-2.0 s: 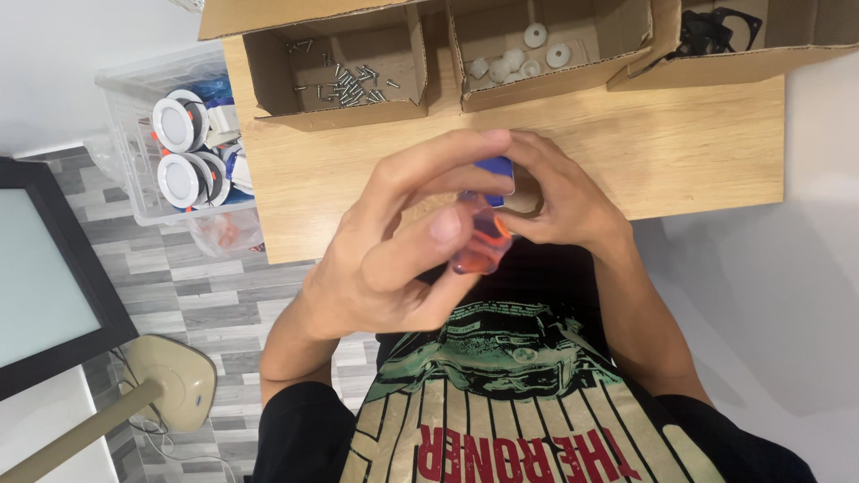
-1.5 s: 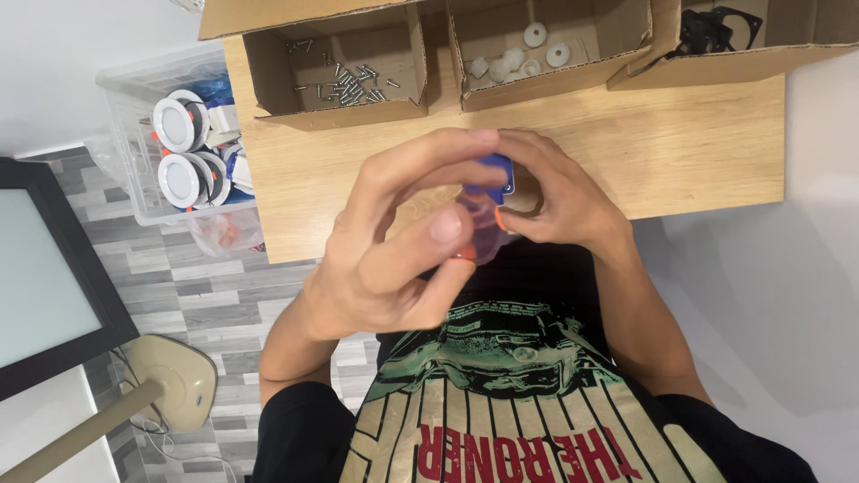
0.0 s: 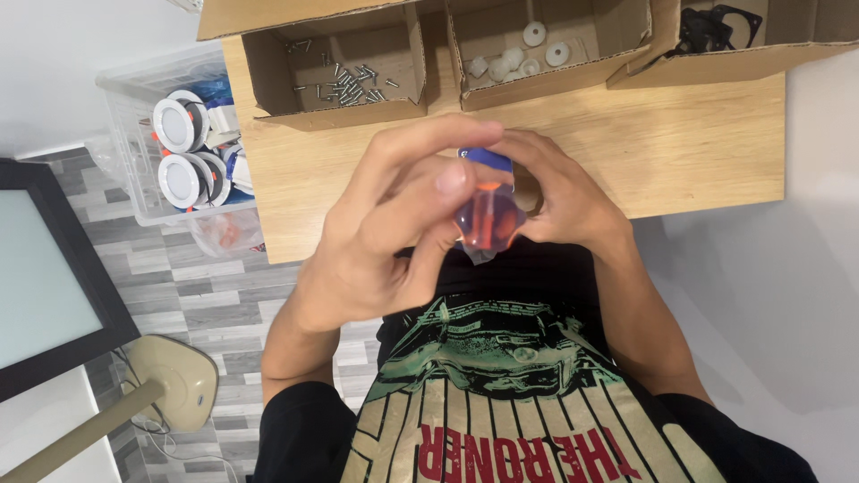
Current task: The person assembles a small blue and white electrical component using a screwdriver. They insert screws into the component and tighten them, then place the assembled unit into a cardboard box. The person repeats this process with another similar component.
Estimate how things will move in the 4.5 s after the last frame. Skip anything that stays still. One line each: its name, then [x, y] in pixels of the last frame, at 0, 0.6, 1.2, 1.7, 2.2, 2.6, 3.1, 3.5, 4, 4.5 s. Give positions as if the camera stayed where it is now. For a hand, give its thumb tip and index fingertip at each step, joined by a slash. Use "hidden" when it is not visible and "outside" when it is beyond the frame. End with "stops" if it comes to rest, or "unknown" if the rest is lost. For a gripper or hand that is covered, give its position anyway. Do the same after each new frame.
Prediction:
orange-handled screwdriver: [487, 217] [495, 198] [478, 187] [461, 199] [381, 172] stops
assembled blue and white socket: [489, 169] [496, 176] [493, 182] [494, 172] [496, 175] [512, 173] [516, 188] [512, 200] [494, 182] [487, 191]
left hand: [449, 197]/[458, 176] [488, 216]/[478, 151] [476, 216]/[475, 160] [426, 207]/[413, 170] [399, 171]/[403, 149] [415, 172]/[412, 152] [428, 179]/[424, 153] [494, 220]/[483, 153] [485, 220]/[466, 160] [476, 212]/[468, 155]
right hand: [484, 223]/[484, 142] [484, 222]/[480, 156] [485, 220]/[489, 141] [484, 221]/[489, 137] [485, 222]/[510, 138] [500, 210]/[514, 133] [504, 216]/[503, 158] [500, 235]/[500, 167] [510, 210]/[503, 134] [501, 228]/[509, 143]

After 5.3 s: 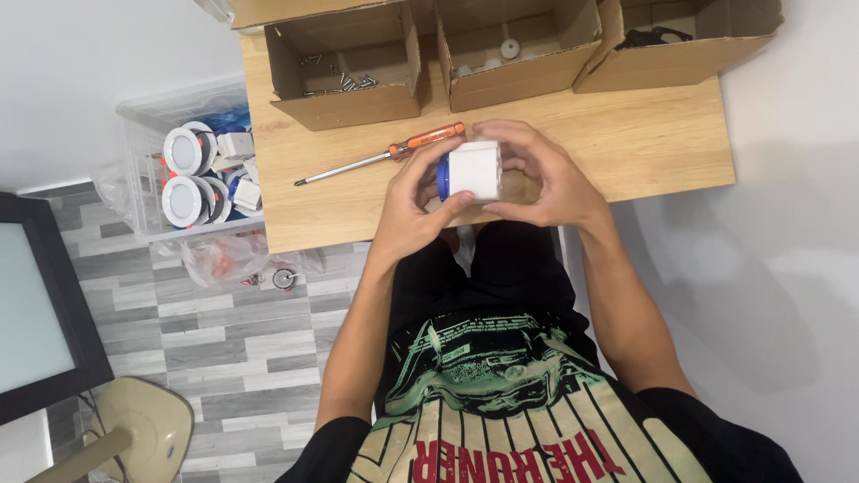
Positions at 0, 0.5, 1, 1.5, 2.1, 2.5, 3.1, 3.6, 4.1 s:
left hand: [475, 199]/[459, 141] [484, 199]/[458, 132] [483, 205]/[467, 143] [479, 203]/[456, 133] [476, 197]/[455, 135] [477, 201]/[458, 148] [477, 200]/[453, 138] [480, 201]/[452, 141] [497, 219]/[459, 139]
right hand: [483, 211]/[481, 128] [489, 195]/[490, 129] [498, 175]/[485, 134] [496, 203]/[488, 128] [495, 197]/[489, 133] [504, 184]/[488, 130] [493, 201]/[489, 132] [494, 194]/[485, 129] [488, 212]/[490, 122]

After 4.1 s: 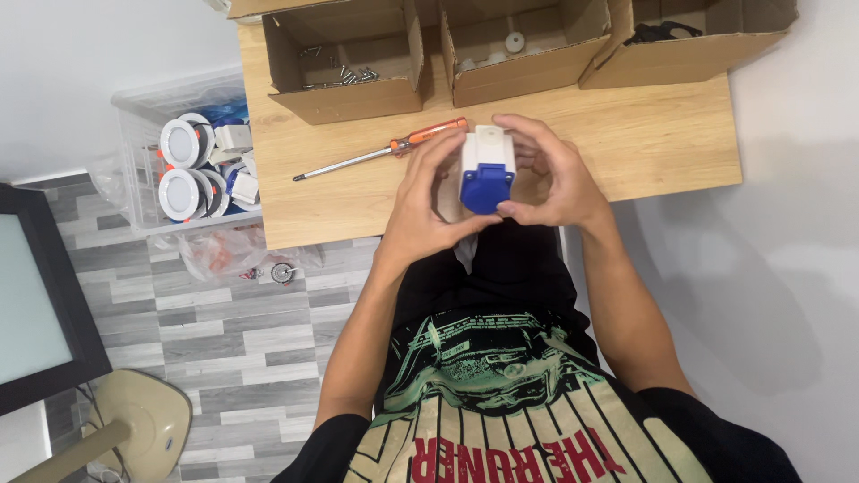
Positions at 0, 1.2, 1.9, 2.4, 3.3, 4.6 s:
assembled blue and white socket: [487, 169] [478, 175] [175, 244] [243, 171] hidden hidden
left hand: [501, 217]/[463, 135] [489, 222]/[459, 139] [131, 253]/[158, 209] [261, 162]/[248, 153] [168, 40]/[153, 35] outside
right hand: [491, 210]/[494, 118] [489, 210]/[494, 130] [486, 197]/[480, 153] [489, 197]/[483, 157] [481, 192]/[474, 158] [493, 174]/[487, 148]

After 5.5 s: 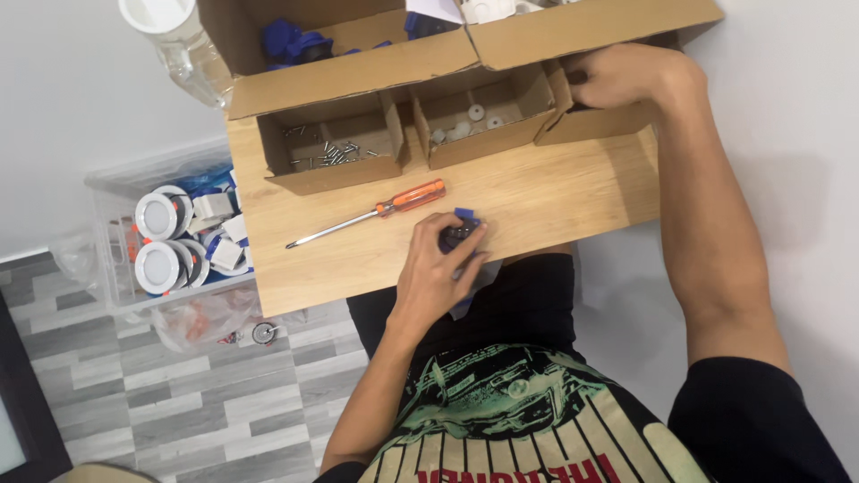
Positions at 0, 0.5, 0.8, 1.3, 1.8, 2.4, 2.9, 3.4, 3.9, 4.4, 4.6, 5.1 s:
black square gasket: hidden hidden hidden [609, 112] [499, 205] [471, 223] stops
left hand: [481, 250]/[484, 225] [475, 250]/[486, 228] [479, 250]/[477, 223] [482, 250]/[463, 215] [479, 256]/[452, 211] [457, 227]/[464, 225] [455, 240]/[463, 232] [462, 245]/[464, 236] [473, 248]/[470, 241] [465, 248]/[465, 249] [465, 248]/[466, 251] [472, 252]/[464, 252]
right hand: [564, 89]/[567, 103] [568, 101]/[584, 97] [598, 77]/[580, 79] [622, 101]/[640, 92] [511, 209]/[522, 174] [486, 229]/[485, 221] [485, 236]/[482, 233] [481, 236]/[478, 232] [481, 241]/[480, 236] [481, 244]/[481, 242] [483, 244]/[482, 244] [486, 248]/[481, 246]

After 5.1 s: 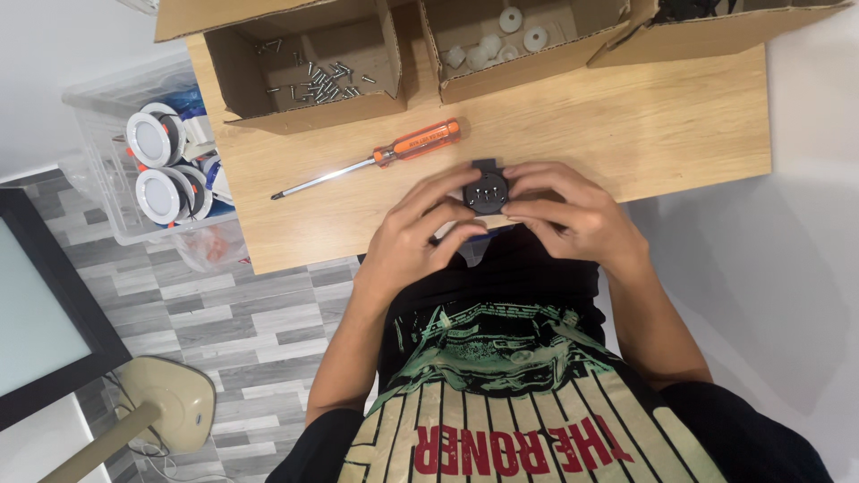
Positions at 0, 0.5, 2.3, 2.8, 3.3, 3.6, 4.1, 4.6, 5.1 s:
blue socket cover with black core: [486, 190] [485, 191] [460, 198] [459, 188] [456, 185] [441, 195] [482, 211] [489, 204] [488, 204]
black square gasket: [486, 188] [487, 191] [462, 200] [461, 190] [459, 187] [447, 197] hidden hidden hidden
white socket housing: hidden hidden hidden hidden outside [538, 172] [494, 203] [490, 209] [488, 212]
left hand: [486, 220]/[476, 220] [489, 217]/[461, 212] [469, 230]/[461, 163] [461, 223]/[458, 156] [457, 218]/[447, 152] [443, 220]/[415, 157] [497, 247]/[477, 208] [508, 235]/[495, 206] [501, 227]/[490, 210]
right hand: [505, 213]/[498, 211] [516, 170]/[505, 162] outside unknown

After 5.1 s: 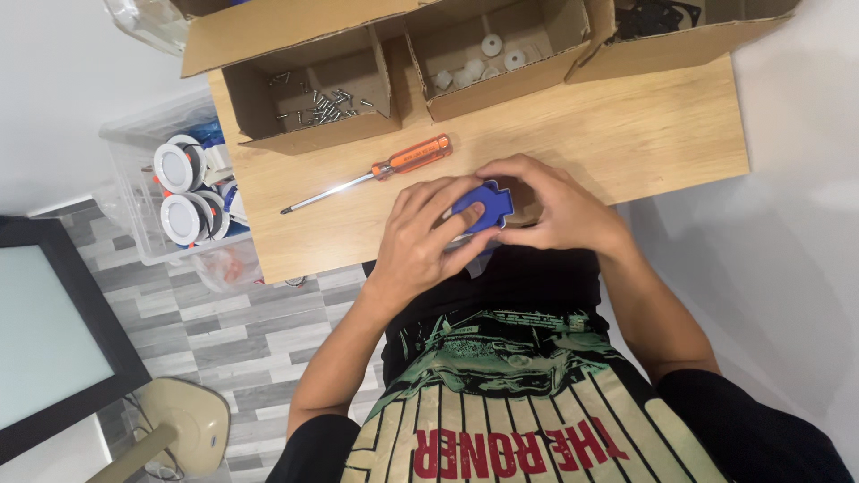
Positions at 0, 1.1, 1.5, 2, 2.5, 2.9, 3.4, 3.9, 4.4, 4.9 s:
blue socket cover with black core: [481, 208] [481, 209] [483, 208] [473, 206] [471, 207] [468, 210] [466, 216] [456, 213] [465, 218] [459, 221]
white socket housing: [481, 215] [481, 219] [483, 216] [471, 212] [468, 214] [467, 217] [466, 223] stops
small white plastic cap: hidden [485, 41] [495, 77] [520, 188] [514, 199] [512, 200] [510, 205] [507, 213] [511, 226] [506, 224]
left hand: [493, 228]/[481, 212] [494, 234]/[481, 207] [494, 232]/[476, 188] [493, 229]/[463, 179] [492, 230]/[458, 180] [491, 234]/[455, 183] [488, 240]/[453, 189] [481, 245]/[444, 183] [478, 254]/[450, 189] [483, 253]/[451, 191]
right hand: [491, 239]/[479, 171] [488, 42]/[480, 50] [492, 89]/[493, 79] [529, 195]/[520, 173] [521, 202]/[511, 187] [518, 203]/[510, 185] [510, 206]/[510, 192] [511, 218]/[499, 198] [509, 236]/[497, 213] [507, 219]/[524, 236]

